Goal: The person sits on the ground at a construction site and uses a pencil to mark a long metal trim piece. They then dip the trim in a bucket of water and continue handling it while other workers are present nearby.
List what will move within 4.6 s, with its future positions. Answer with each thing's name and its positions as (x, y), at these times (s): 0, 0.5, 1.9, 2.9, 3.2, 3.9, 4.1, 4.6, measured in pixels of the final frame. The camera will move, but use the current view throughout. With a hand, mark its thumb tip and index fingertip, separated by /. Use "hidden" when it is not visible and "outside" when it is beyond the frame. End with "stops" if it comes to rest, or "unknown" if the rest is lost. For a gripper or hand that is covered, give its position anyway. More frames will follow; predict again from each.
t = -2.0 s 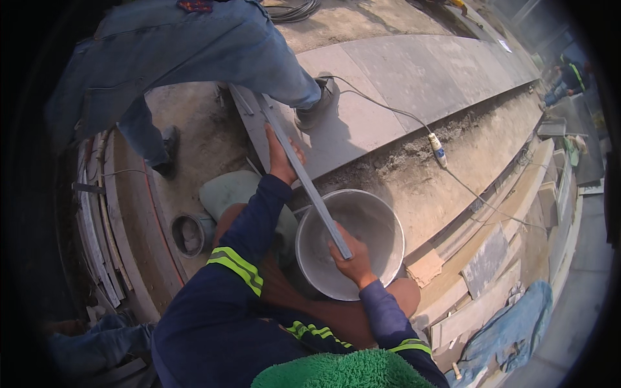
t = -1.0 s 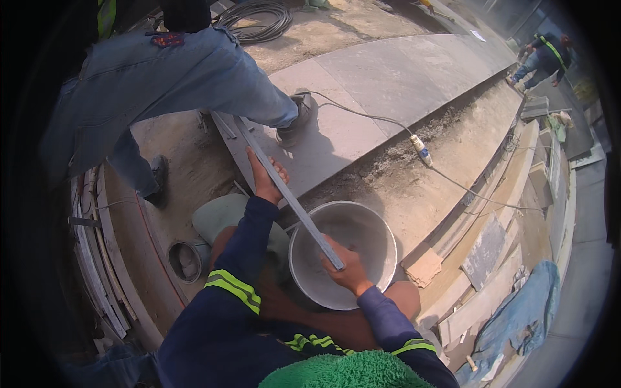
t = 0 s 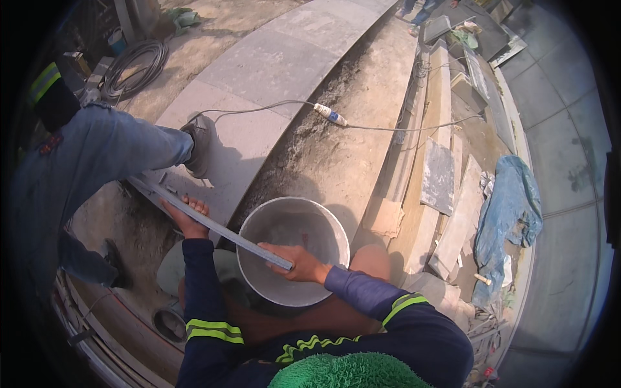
left hand: (159, 200)/(185, 200) (160, 200)/(186, 199) (160, 199)/(189, 197) (178, 192)/(198, 197) (177, 193)/(196, 200) stops

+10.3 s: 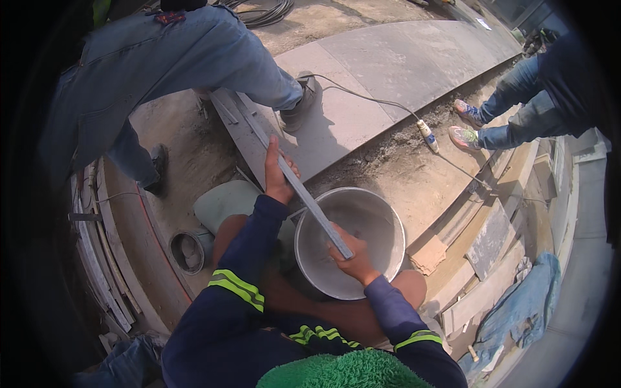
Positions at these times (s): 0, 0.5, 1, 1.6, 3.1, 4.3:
long grey metal trim: (290, 175) (290, 176) (293, 178) (292, 176) (290, 165) (304, 183)
left hand: (270, 137)/(281, 153) (270, 137)/(280, 153) (270, 136)/(281, 153) (269, 135)/(281, 152) (275, 136)/(289, 141) (185, 283)/(180, 280)
right hand: (329, 247)/(331, 224) (331, 246)/(332, 223) (331, 246)/(333, 223) (330, 246)/(332, 223) (331, 234)/(327, 207) (332, 237)/(328, 214)

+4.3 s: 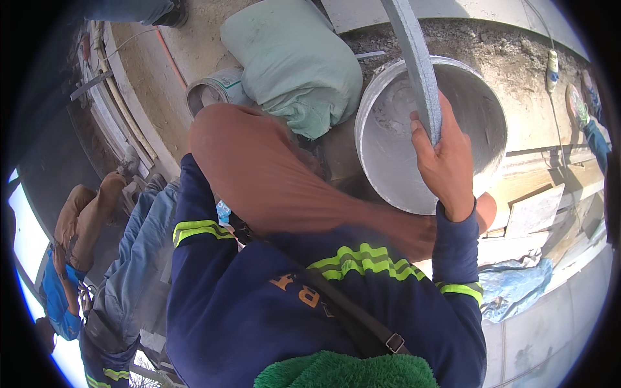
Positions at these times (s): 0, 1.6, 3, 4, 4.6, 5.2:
long grey metal trim: (408, 29) (416, 48) outside outside outside outside
small grey can: (215, 94) (283, 152) hidden hidden hidden hidden
left hand: (202, 123)/(198, 119) (103, 139)/(103, 129) outside (439, 26)/(422, 1) (440, 26)/(422, 1) (446, 34)/(427, 11)
right hand: (421, 126)/(428, 90) (424, 129)/(430, 87) (424, 112)/(435, 72) (427, 112)/(434, 71) (425, 106)/(436, 69) (429, 109)/(436, 82)

